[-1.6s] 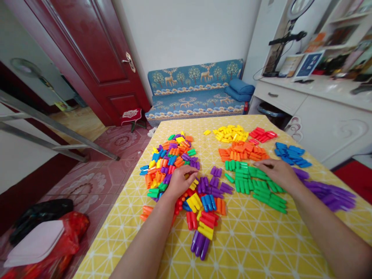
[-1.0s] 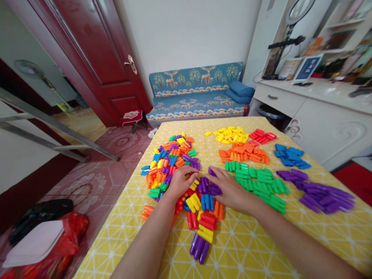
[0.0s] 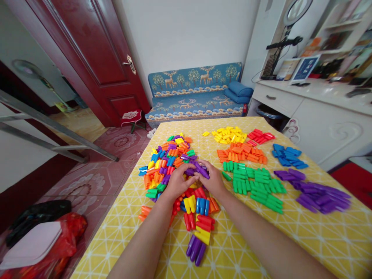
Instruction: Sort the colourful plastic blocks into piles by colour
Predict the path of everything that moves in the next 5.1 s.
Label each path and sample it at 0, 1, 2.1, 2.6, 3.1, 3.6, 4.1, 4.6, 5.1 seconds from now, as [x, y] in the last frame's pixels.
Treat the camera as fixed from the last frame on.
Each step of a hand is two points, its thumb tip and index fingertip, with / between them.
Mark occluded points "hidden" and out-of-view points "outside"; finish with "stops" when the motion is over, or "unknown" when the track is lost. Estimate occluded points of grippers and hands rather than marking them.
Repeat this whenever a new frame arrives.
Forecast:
left hand: [198, 176]/[197, 169] [196, 176]/[195, 169] [196, 175]/[194, 167] [195, 174]/[195, 164] [195, 174]/[195, 165] [196, 175]/[195, 168] [193, 171]/[191, 163] [194, 172]/[192, 165] [191, 170]/[194, 161]
right hand: [197, 173]/[197, 161] [198, 170]/[198, 169] [197, 171]/[197, 169] [197, 172]/[196, 169] [197, 172]/[196, 169] [197, 172]/[196, 170] [201, 169]/[199, 167] [200, 172]/[198, 169] [196, 178]/[193, 174]

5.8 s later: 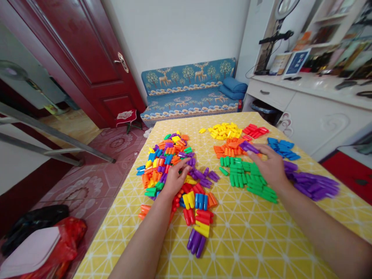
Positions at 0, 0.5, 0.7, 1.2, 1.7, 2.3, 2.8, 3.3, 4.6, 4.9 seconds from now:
bunch of purple plastic blocks: [249, 147] [305, 167] [302, 165] stops
bunch of purple plastic blocks: [203, 177] [203, 177] [203, 177] [203, 177] [200, 174] [200, 170] [199, 170] stops
left hand: [190, 167]/[191, 159] [190, 167]/[191, 160] [190, 167]/[191, 160] [190, 168]/[192, 163] [193, 170]/[195, 164] [195, 172]/[195, 170] [195, 173]/[194, 172] [193, 176]/[195, 172] stops
right hand: [249, 152]/[249, 148] [303, 164]/[306, 166] [296, 161]/[301, 163] [209, 178]/[203, 169] [197, 176]/[194, 169] [199, 172]/[197, 165] [198, 174]/[195, 164] [198, 175]/[195, 166] [201, 173]/[198, 164] [203, 175]/[197, 168]

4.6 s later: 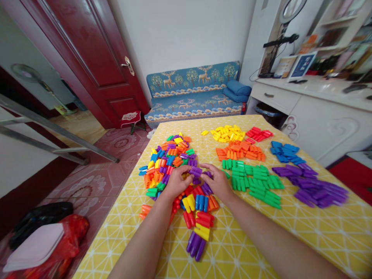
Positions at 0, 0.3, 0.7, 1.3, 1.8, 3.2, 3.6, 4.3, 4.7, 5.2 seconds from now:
bunch of purple plastic blocks: [197, 172] [198, 172] [198, 172] [197, 174] [205, 169] [202, 170] [201, 170] [198, 168] [198, 173] [198, 174]
left hand: [192, 176]/[196, 172] [192, 176]/[196, 172] [192, 177]/[196, 172] [195, 176]/[197, 171] [198, 182]/[206, 177] [194, 181]/[198, 171] [193, 180]/[197, 171] [188, 168]/[192, 163] [191, 171]/[197, 165] [191, 173]/[199, 166]
right hand: [202, 175]/[200, 166] [204, 177]/[199, 169] [207, 172]/[202, 163] [201, 176]/[193, 168] [209, 169]/[202, 165] [204, 172]/[201, 163] [204, 172]/[200, 165] [199, 175]/[200, 168] [197, 178]/[196, 176] [196, 177]/[197, 174]

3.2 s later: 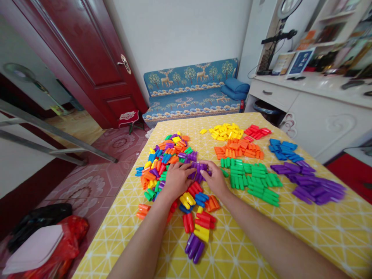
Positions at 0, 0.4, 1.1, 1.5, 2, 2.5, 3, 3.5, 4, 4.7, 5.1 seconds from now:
left hand: [192, 180]/[197, 170] [192, 179]/[195, 170] [186, 168]/[190, 162] [189, 171]/[195, 164] [189, 172]/[197, 166] [189, 173]/[197, 166] [188, 172]/[193, 169] stops
right hand: [203, 171]/[199, 163] [202, 172]/[198, 164] [197, 174]/[198, 167] [195, 177]/[195, 175] stops

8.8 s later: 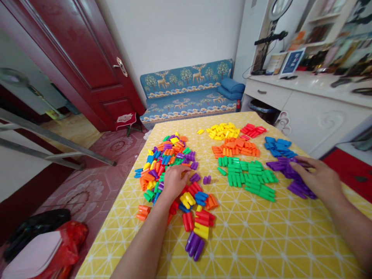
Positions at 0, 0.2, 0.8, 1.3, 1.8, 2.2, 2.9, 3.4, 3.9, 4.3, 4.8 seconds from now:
bunch of purple plastic blocks: [274, 166] [293, 165] stops
purple plastic block: [207, 180] [207, 180] [207, 182] [296, 171] hidden hidden hidden hidden hidden hidden hidden
pile of green plastic blocks: [248, 177] [248, 177] [248, 177] [248, 177] [247, 176] [241, 174] [243, 173] [238, 174] [244, 175] stops
left hand: [189, 172]/[192, 170] [189, 173]/[193, 171] [188, 172]/[191, 170] [189, 173]/[192, 170] [189, 173]/[191, 171] [189, 173]/[192, 171] [189, 172]/[192, 170] [189, 172]/[192, 170] [187, 172]/[191, 170] [185, 172]/[188, 164] [186, 175]/[190, 159]

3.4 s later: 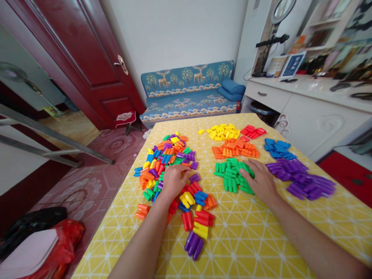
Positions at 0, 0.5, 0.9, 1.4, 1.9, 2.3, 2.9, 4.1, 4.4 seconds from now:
left hand: [189, 172]/[192, 170] [187, 172]/[191, 170] [185, 171]/[188, 164] [186, 175]/[190, 159] [189, 176]/[190, 162] stops
right hand: [242, 170]/[243, 162] [202, 179]/[194, 163] [190, 178]/[186, 161] [190, 176]/[188, 172] [195, 167]/[191, 160] [193, 170]/[191, 163] [194, 176]/[189, 164] [192, 170]/[194, 162] [191, 170]/[191, 163]

